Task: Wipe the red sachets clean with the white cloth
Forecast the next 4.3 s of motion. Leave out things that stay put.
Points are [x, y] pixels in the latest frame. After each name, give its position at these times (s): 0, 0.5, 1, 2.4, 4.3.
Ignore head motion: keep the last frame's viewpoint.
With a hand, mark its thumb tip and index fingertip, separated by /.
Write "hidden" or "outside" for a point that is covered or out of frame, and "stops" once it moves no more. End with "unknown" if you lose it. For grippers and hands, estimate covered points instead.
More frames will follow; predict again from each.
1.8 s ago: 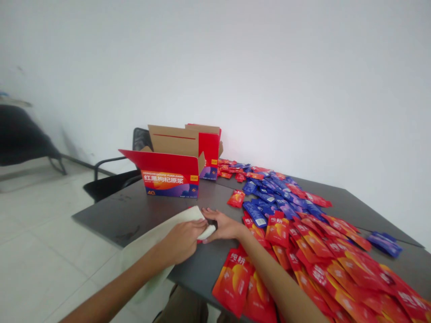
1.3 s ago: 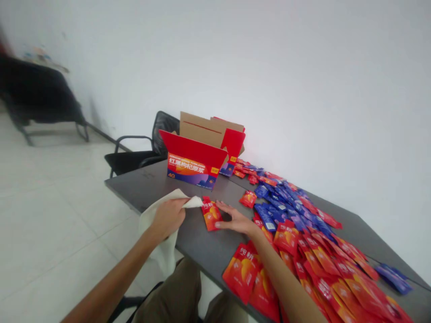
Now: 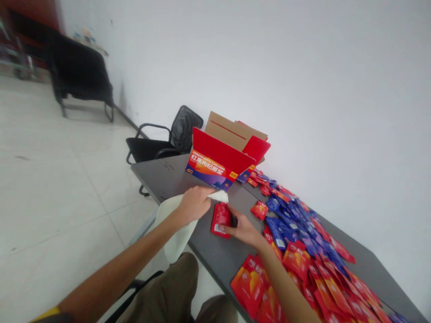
white cloth: [176, 220] [188, 214] [186, 218] [185, 215] [186, 213]
red sachet: [222, 221] [220, 230] [219, 226] stops
left hand: [206, 200]/[216, 197] [218, 228]/[233, 228] [219, 215]/[232, 218] [217, 219]/[234, 219] [214, 215]/[228, 213]
right hand: [221, 228]/[224, 206] [222, 238]/[220, 208] [221, 237]/[223, 206] [218, 236]/[221, 206] [218, 236]/[222, 205]

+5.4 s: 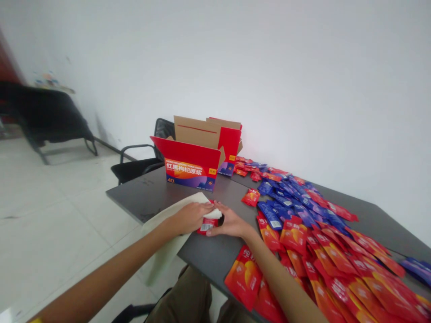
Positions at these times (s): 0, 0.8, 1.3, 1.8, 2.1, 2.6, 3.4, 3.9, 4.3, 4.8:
red sachet: [209, 223] [208, 222] [208, 222] [207, 223] [208, 226] [208, 223] [212, 210] stops
left hand: [204, 219]/[218, 213] [203, 216]/[217, 209] [202, 214]/[216, 208] [204, 217]/[218, 212] [203, 222]/[218, 215] [200, 217]/[215, 210] [203, 227]/[220, 221] stops

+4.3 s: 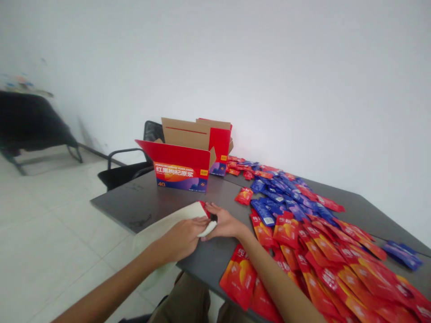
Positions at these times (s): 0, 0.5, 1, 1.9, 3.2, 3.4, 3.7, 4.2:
red sachet: [205, 212] [205, 212] [203, 226] [204, 218] [205, 212] [201, 225] stops
left hand: [198, 230]/[214, 223] [198, 229]/[214, 222] [196, 224]/[211, 217] [197, 225]/[212, 217] [198, 225]/[212, 218] [196, 220]/[210, 212] [195, 222]/[210, 213] [194, 216]/[208, 210]

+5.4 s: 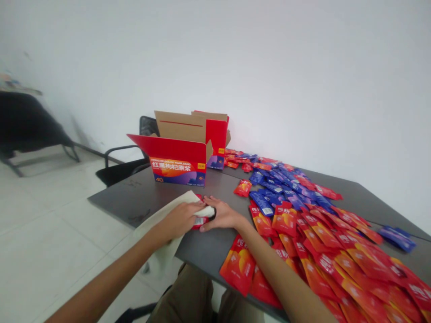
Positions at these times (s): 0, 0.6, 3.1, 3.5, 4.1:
white cloth: [165, 223] [163, 226] [155, 227] stops
red sachet: [200, 218] [198, 220] hidden [355, 224] hidden
left hand: [193, 220]/[209, 212] [191, 213]/[204, 204] [170, 209]/[173, 202] stops

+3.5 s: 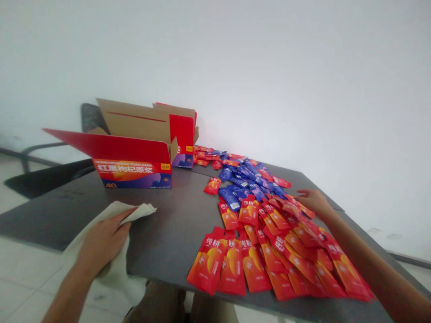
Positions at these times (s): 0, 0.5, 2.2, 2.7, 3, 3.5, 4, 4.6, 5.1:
white cloth: [108, 240] [105, 241] hidden hidden [106, 240] [110, 243] [135, 238] [138, 236] [142, 236]
red sachet: hidden hidden [232, 156] [205, 179] [190, 197] [188, 218] [188, 219] [186, 222] [187, 212]
right hand: [294, 197]/[296, 194] [267, 184]/[266, 179] [228, 161]/[228, 158] [212, 187]/[210, 182] [193, 208]/[191, 206] [185, 214]/[192, 206] [187, 231]/[183, 205] [189, 237]/[179, 208] [190, 238]/[182, 205]

